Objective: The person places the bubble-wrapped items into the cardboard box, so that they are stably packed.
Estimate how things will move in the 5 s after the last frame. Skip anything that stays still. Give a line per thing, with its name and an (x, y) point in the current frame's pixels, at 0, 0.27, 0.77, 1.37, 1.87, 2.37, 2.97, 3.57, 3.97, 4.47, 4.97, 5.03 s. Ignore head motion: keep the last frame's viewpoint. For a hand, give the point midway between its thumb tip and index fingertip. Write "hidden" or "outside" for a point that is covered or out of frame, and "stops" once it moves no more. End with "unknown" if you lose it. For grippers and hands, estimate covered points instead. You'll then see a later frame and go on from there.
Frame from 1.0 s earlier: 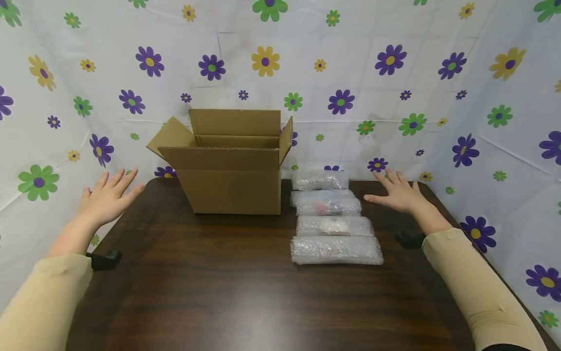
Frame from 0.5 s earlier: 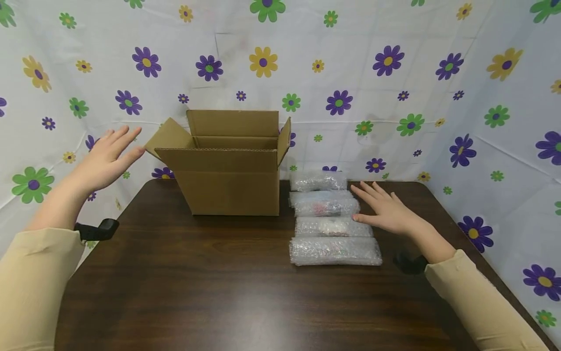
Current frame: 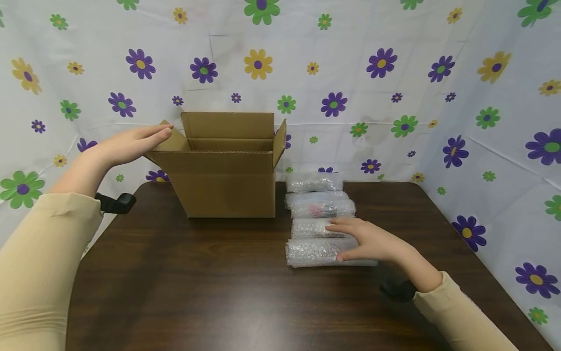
large bubble-wrapped item: (332, 253) (332, 253) (332, 253) (332, 253) (332, 253) (333, 253) (332, 255) (332, 249) (331, 242) (327, 227) (328, 216) (328, 215)
left hand: (167, 126) (165, 132) (164, 147) (167, 157) (173, 168) stops
right hand: (332, 244) (329, 250) (329, 252) (332, 254) (332, 254) (331, 255) (329, 257) (330, 251) (330, 243) (326, 227) (328, 215) (329, 213)

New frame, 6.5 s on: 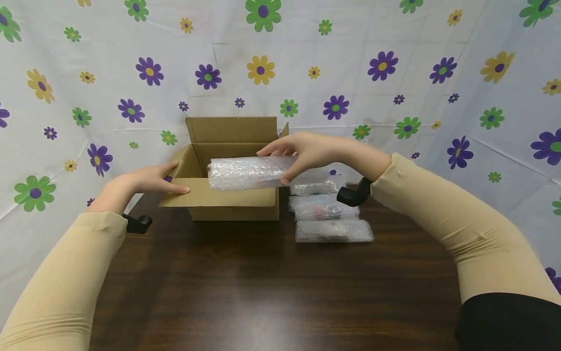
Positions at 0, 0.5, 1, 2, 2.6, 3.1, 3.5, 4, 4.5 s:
large bubble-wrapped item: (268, 173) (242, 163) (231, 159) (223, 151) (224, 160) (229, 162) (229, 166) stops
right hand: (267, 169) (238, 161) (228, 156) (220, 147) (219, 156) (224, 159) (223, 163) stops

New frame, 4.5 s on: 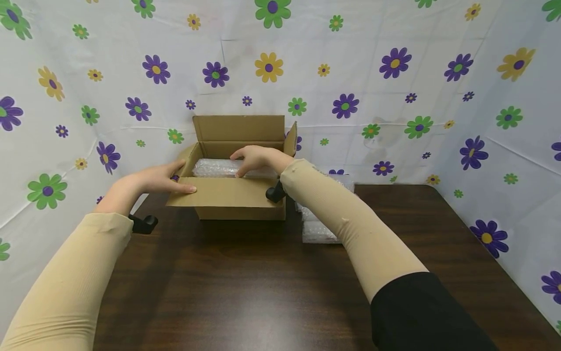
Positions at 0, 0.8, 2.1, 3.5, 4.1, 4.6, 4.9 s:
right hand: (230, 167) (230, 167) (311, 206) (339, 232) stops

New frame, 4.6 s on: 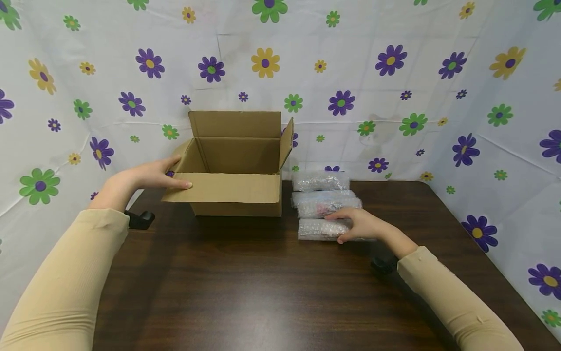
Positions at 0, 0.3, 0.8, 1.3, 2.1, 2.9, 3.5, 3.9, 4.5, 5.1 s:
bubble-wrapped item with beige contents: (337, 229) (337, 229) (336, 224) (335, 214) (327, 204) (327, 182) (282, 171) (255, 166) (238, 156) (231, 141)
right hand: (331, 231) (332, 231) (332, 224) (330, 215) (322, 202) (321, 180) (274, 168) (250, 162) (233, 154) (226, 139)

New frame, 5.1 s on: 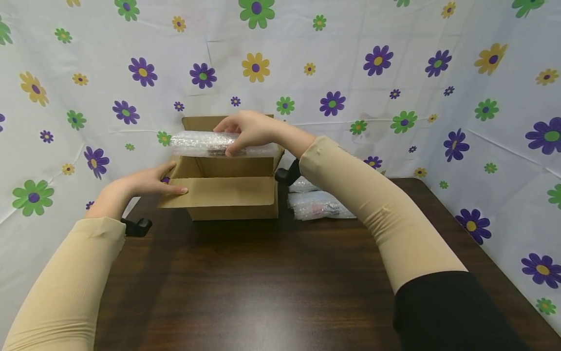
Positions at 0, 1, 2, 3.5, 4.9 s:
bubble-wrapped item with beige contents: (224, 144) (226, 141) (230, 148) (239, 175) (239, 175)
right hand: (218, 143) (220, 139) (224, 145) (229, 149) (261, 168)

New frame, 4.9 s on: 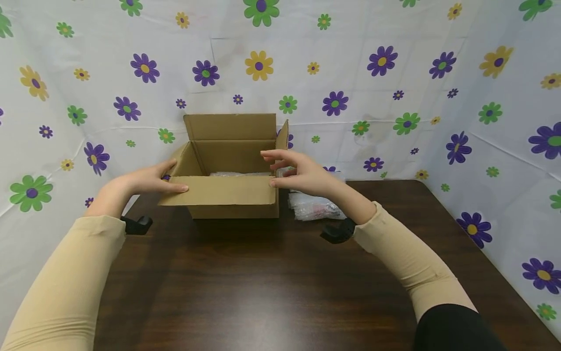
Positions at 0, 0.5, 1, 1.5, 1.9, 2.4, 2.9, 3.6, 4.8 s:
bubble-wrapped item with red contents: (325, 211) (325, 211) (325, 211) (325, 211) (327, 210) (326, 208) (326, 206) (325, 198) (332, 171)
right hand: (264, 168) (303, 194) (321, 199) (321, 205) (321, 209) (322, 209) (322, 207) (324, 199) (330, 168)

